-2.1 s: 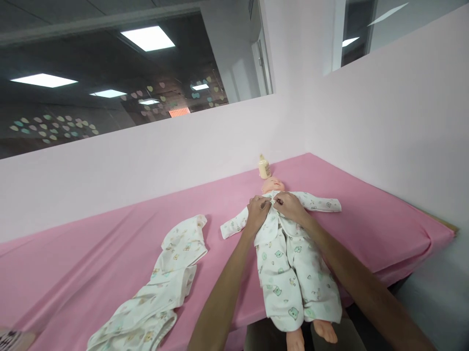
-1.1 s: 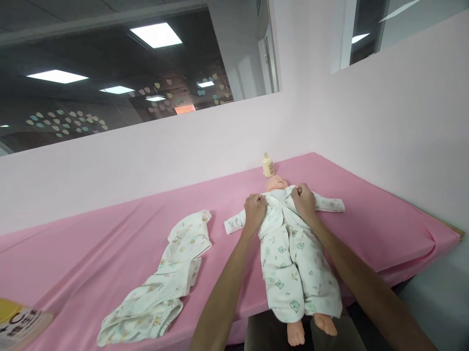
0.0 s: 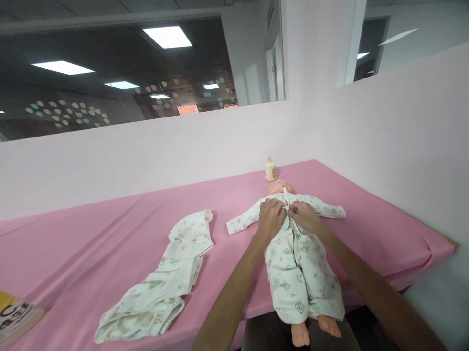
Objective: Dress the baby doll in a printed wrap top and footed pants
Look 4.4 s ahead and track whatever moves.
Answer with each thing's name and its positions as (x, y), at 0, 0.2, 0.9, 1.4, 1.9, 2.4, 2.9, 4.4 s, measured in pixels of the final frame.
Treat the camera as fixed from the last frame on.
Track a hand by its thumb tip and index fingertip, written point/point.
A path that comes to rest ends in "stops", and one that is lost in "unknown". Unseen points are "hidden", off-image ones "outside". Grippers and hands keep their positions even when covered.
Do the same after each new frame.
green-printed baby top: (287, 211) (286, 211) (303, 207) (300, 209) (302, 212) (261, 223) (309, 212) (331, 218)
left hand: (283, 209)/(287, 211) (271, 203)/(275, 202) (259, 206)/(257, 205) (236, 216)/(236, 218) (236, 216)/(236, 219) (236, 216)/(235, 218) (247, 218)/(247, 223) (303, 205)/(302, 204)
right hand: (292, 213)/(294, 217) (301, 205)/(301, 209) (274, 209)/(271, 205) (264, 213)/(256, 206) (255, 216)/(250, 211) (253, 205)/(249, 200) (241, 213)/(238, 203) (362, 202)/(365, 203)

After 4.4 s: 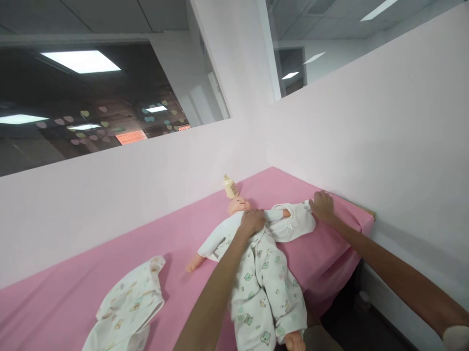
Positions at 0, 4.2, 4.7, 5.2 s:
baby doll with white body: (253, 246) (224, 261) (221, 268) (227, 262)
green-printed baby top: (292, 222) (306, 211) stops
green-printed baby pants: (264, 288) (244, 293) (242, 301) (244, 303)
right hand: (312, 200)/(315, 199) (252, 235)/(252, 238) (263, 274)/(256, 246) (260, 292)/(261, 264)

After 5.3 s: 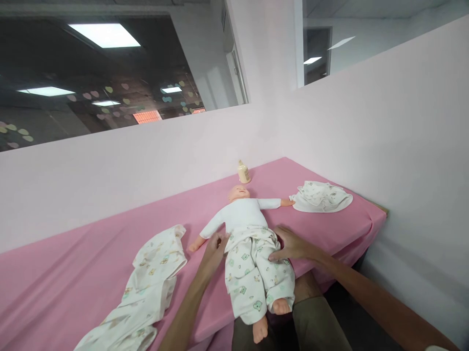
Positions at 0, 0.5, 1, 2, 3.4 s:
green-printed baby pants: (257, 268) (260, 273) (263, 276) (264, 284) (245, 316)
left hand: (232, 235)/(226, 247) (241, 262)/(236, 263) (261, 350)/(231, 270) (257, 303)/(238, 287) (175, 283)/(168, 279)
right hand: (270, 261)/(273, 243) (270, 260)/(271, 243) (288, 308)/(273, 240) (280, 297)/(278, 266) (308, 251)/(319, 249)

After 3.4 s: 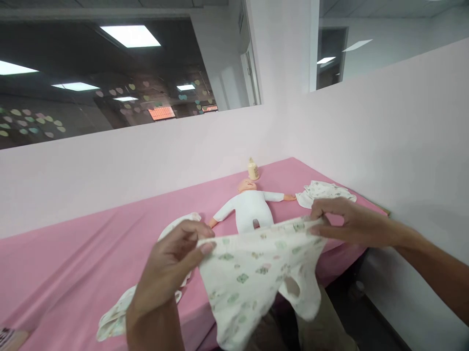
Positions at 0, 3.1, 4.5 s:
green-printed baby pants: (262, 268) (326, 198) (330, 201)
left hand: (213, 242)/(205, 241) (225, 249)/(227, 257) (219, 260)/(222, 266)
right hand: (311, 229)/(320, 230) (311, 187)/(308, 187) (321, 209)/(322, 203)

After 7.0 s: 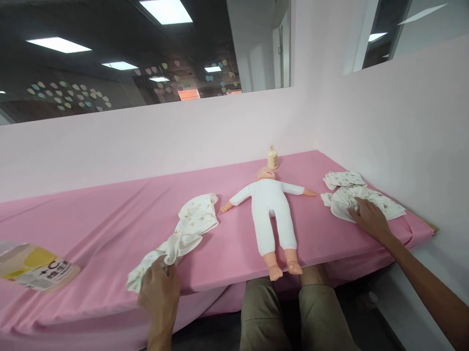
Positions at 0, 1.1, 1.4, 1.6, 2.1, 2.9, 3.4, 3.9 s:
yellow-printed wrap top: (198, 214) (187, 178) (275, 201) (275, 221) (281, 228) (286, 254) (287, 274) (264, 274)
pastel-printed footed pants: (160, 259) (146, 276) stops
left hand: (168, 262)/(164, 258) (195, 182)/(194, 181) (281, 225)/(279, 208) (261, 209)/(249, 190) (265, 211)/(271, 200) (268, 214)/(267, 203) (269, 230)/(273, 237) (183, 254)/(197, 244)
right hand: (350, 208)/(354, 198) (319, 197)/(319, 190) (277, 196)/(270, 193) (288, 206)/(280, 192) (290, 233)/(280, 202) (302, 209)/(297, 214) (302, 245)/(290, 229) (342, 257)/(338, 265)

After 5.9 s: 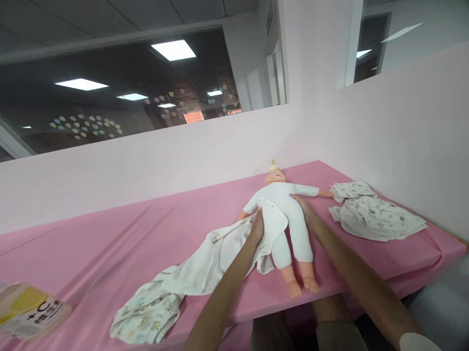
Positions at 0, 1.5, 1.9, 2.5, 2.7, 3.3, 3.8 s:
baby doll with white body: (287, 213) (279, 232) stops
yellow-printed wrap top: hidden hidden hidden (241, 245) (237, 248) (232, 243) (241, 222)
right hand: (290, 194)/(286, 197) (284, 212)/(280, 216) unknown

